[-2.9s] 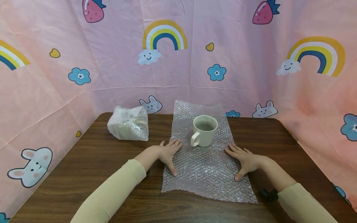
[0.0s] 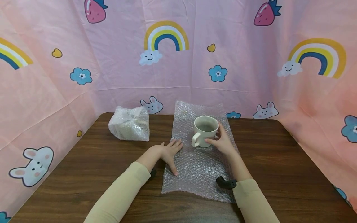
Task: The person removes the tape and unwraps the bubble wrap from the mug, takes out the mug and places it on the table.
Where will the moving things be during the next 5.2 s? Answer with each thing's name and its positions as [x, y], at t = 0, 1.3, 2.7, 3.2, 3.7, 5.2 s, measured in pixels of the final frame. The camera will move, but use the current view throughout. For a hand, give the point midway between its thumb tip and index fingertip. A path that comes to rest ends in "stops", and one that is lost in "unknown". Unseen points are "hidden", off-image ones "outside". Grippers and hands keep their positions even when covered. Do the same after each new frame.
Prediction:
cream ceramic mug: [205, 131] [205, 132] [208, 129] [213, 126] [220, 125] [246, 124]
right hand: [204, 129] [203, 128] [207, 126] [212, 123] [219, 122] [244, 122]

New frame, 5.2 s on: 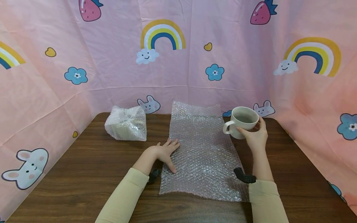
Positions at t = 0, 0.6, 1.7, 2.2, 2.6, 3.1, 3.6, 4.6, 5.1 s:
cream ceramic mug: [243, 123] [249, 124] [255, 130] stops
right hand: [241, 121] [249, 122] [253, 126] [255, 127] [255, 128] [255, 129] [255, 129] [258, 124] [257, 118]

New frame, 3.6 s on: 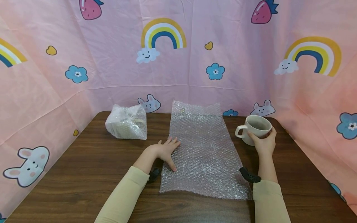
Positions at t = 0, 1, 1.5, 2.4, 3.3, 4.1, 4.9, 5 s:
right hand: [255, 128] [258, 123] [256, 117] [241, 111] [211, 110] [177, 114] [154, 122] [152, 123]

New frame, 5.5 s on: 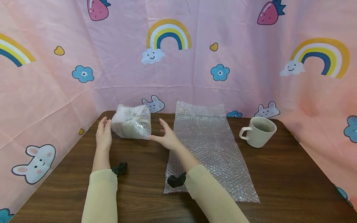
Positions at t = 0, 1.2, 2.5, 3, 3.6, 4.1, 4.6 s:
bubble-wrapped mug: [132, 122] [132, 122] [133, 126] [132, 125] [134, 122] [136, 118] [140, 116]
left hand: [101, 117] [107, 119] [109, 121] [109, 121] [110, 118] [112, 114] [116, 112]
right hand: [149, 126] [142, 129] [143, 131] [143, 131] [144, 127] [147, 124] [152, 121]

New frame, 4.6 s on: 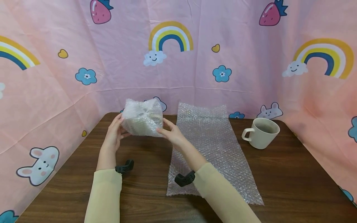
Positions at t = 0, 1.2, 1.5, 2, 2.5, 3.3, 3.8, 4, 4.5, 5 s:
bubble-wrapped mug: [143, 118] [162, 114] [167, 114] [175, 115] [185, 116] [201, 122] [208, 125] [209, 126] [212, 130] [212, 133]
left hand: [119, 114] [139, 110] [144, 110] [153, 112] [162, 114] [181, 119] [189, 122] [191, 123] [193, 125] [193, 129]
right hand: [154, 123] [173, 121] [178, 122] [187, 123] [196, 124] [213, 127] [220, 131] [221, 133] [222, 136] [222, 139]

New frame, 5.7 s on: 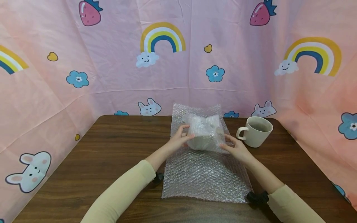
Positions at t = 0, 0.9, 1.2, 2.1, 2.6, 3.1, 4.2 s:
left hand: [186, 130] [187, 121] [193, 120] [194, 123] stops
right hand: [216, 139] [218, 127] [212, 123] [208, 128] [208, 130] [209, 128] [209, 125]

